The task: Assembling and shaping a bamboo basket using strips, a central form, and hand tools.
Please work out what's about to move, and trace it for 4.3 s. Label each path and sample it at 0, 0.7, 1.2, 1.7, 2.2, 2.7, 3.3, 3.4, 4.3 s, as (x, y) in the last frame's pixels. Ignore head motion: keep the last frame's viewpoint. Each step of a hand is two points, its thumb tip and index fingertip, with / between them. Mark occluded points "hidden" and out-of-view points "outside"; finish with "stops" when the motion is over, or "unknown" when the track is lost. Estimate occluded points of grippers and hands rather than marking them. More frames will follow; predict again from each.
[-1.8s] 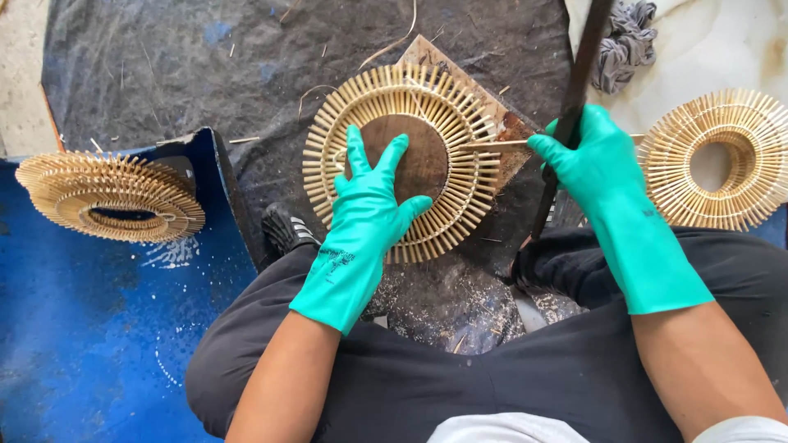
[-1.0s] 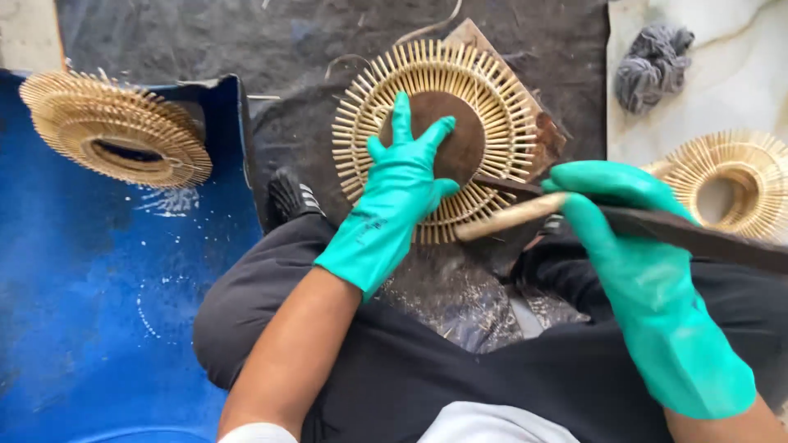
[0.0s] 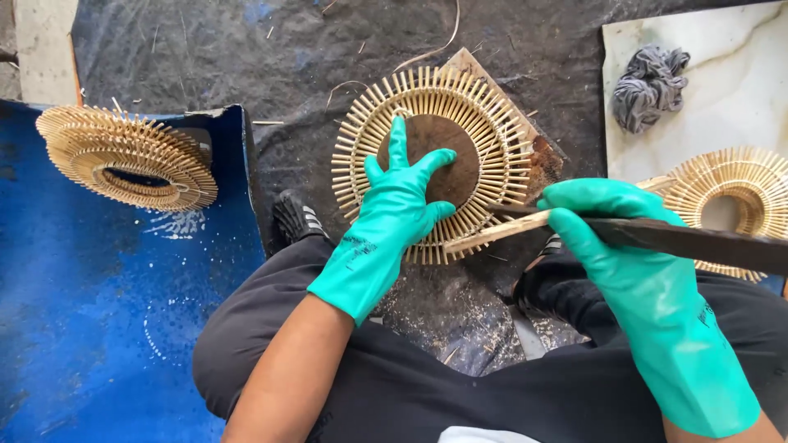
long dark metal bar: (640, 235) (657, 235) (680, 159) (615, 146) (626, 146) (607, 150) (611, 157) (602, 155) (550, 318)
flat bamboo stick: (550, 218) (556, 209) (582, 175) (567, 175) (572, 173) (569, 183) (569, 185) (572, 184) (524, 309)
left hand: (448, 216)/(452, 158) (448, 220)/(444, 145) (454, 220)/(445, 150) (441, 216)/(449, 146) (451, 218)/(439, 138) (437, 222)/(444, 151) (452, 224)/(443, 143) (453, 225)/(441, 143) (453, 219)/(437, 140)
right hand: (552, 215)/(557, 193) (561, 218)/(566, 192) (606, 170)/(611, 163) (564, 170)/(580, 173) (576, 166)/(587, 172) (564, 179)/(584, 179) (565, 182)/(580, 182) (563, 182)/(587, 182) (540, 281)/(524, 259)

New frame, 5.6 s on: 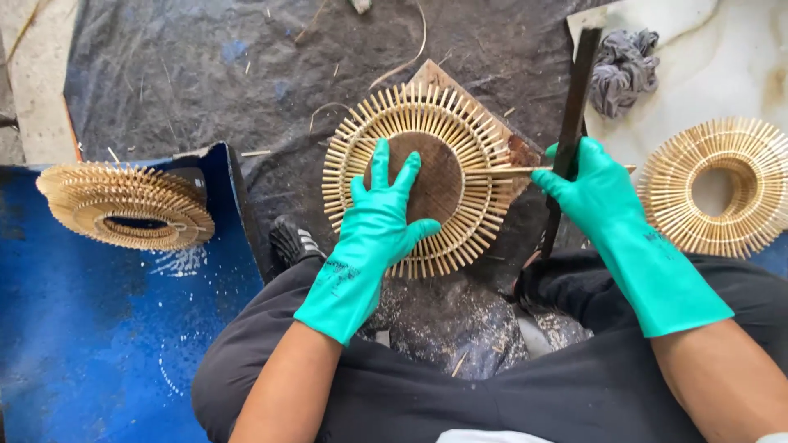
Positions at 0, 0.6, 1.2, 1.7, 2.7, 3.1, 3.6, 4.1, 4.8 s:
long dark metal bar: (568, 141) (558, 146) (593, 132) (607, 145) (612, 125) (604, 127) (549, 138) (604, 122) (598, 126)
flat bamboo stick: (544, 170) (544, 170) (536, 156) (503, 169) (531, 124) (511, 135) (535, 164) (531, 120) (547, 118)
left hand: (433, 231)/(415, 156) (431, 233)/(421, 163) (428, 229)/(421, 165) (424, 231)/(424, 167) (430, 224)/(413, 158) (424, 228)/(417, 163) (428, 229)/(410, 159) (424, 228)/(413, 163) (411, 221)/(410, 172)
right hand: (537, 177)/(557, 157) (537, 175)/(551, 168) (546, 166)/(552, 154) (528, 171)/(533, 151) (540, 141)/(542, 134) (547, 138)/(554, 126) (527, 170)/(542, 169) (543, 133)/(543, 125) (567, 133)/(568, 142)

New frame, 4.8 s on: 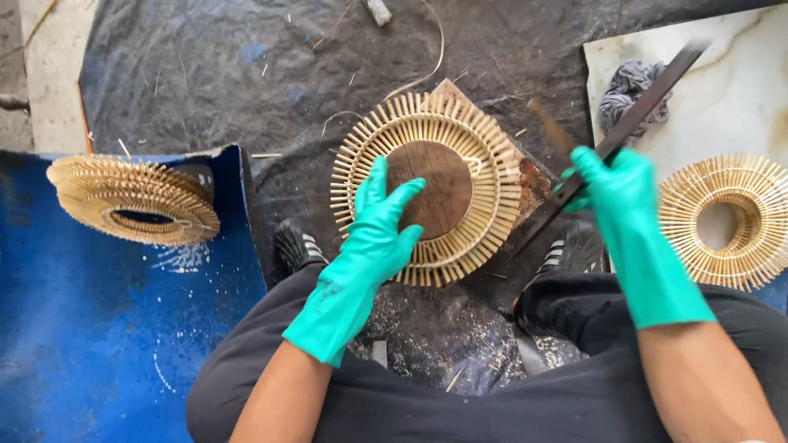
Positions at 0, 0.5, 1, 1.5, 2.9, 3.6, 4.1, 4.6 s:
round bamboo basket frame with wooden core: (426, 188) (436, 191) (426, 188) (429, 185) (398, 191) (395, 203) (401, 199) (402, 204)
long dark metal bar: (609, 148) (567, 163) (566, 166) (506, 181) (651, 143) (571, 297) (537, 306) (536, 300)
flat bamboo stick: (561, 139) (536, 191) (514, 238) stops
left hand: (420, 232)/(421, 184) (355, 207)/(327, 188) (337, 190)/(332, 187) (330, 167)/(370, 170) (393, 197)/(397, 173) (409, 237)/(419, 159) (430, 223)/(410, 151) (429, 238)/(422, 156)
right hand: (578, 153)/(579, 162) (539, 183)/(538, 193) (547, 168)/(556, 184) (490, 176)/(504, 192) (697, 117)/(647, 94) (580, 265)/(580, 218) (539, 273)/(531, 249) (529, 267)/(523, 243)

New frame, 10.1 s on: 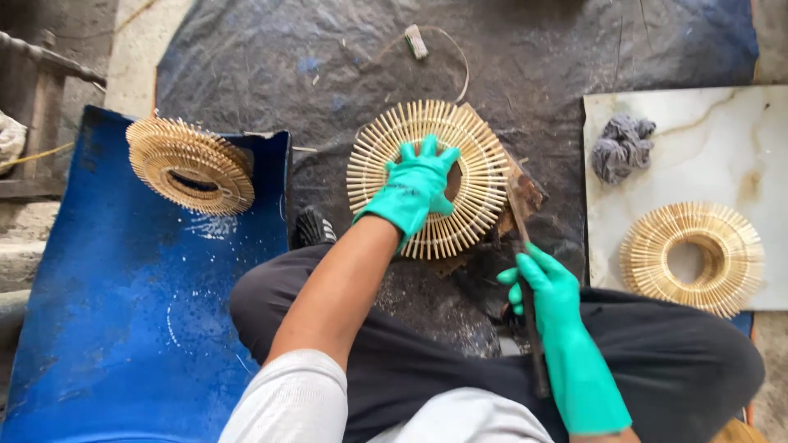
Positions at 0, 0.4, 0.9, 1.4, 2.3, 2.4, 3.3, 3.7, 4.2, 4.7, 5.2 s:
round bamboo basket frame with wooden core: (426, 180) (425, 186) (429, 185) (429, 177) (430, 175) (433, 172) (433, 174) (438, 176) (440, 177) (443, 182) (443, 186)
long dark metal bar: (527, 289) (529, 288) (530, 283) (533, 284) (534, 293) (537, 293) (536, 288) (536, 287) (539, 285) (537, 288) (545, 296)
left hand: (446, 219)/(456, 158) (452, 215)/(456, 163) (453, 213)/(456, 156) (451, 210)/(461, 164) (447, 216)/(462, 151) (447, 212)/(461, 148) (459, 207)/(467, 162) (460, 211)/(467, 148) (470, 207)/(476, 164) (464, 217)/(475, 158) (474, 212)/(479, 163)

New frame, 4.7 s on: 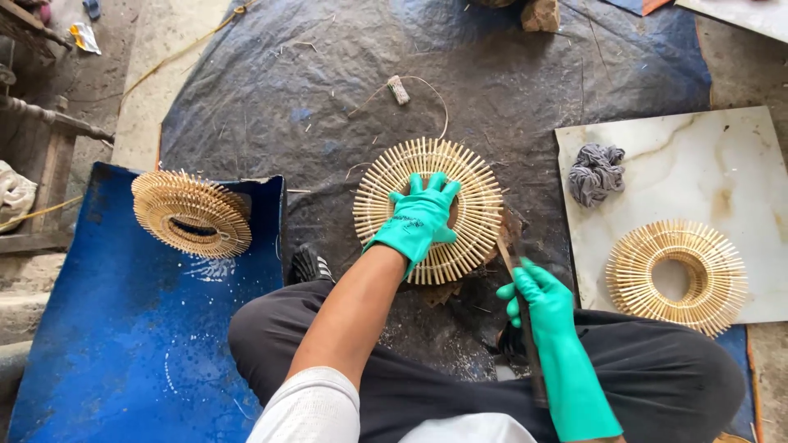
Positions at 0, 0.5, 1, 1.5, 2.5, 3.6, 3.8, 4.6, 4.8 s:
long dark metal bar: (523, 308) (532, 314) (531, 310) (536, 307) (538, 314) stops

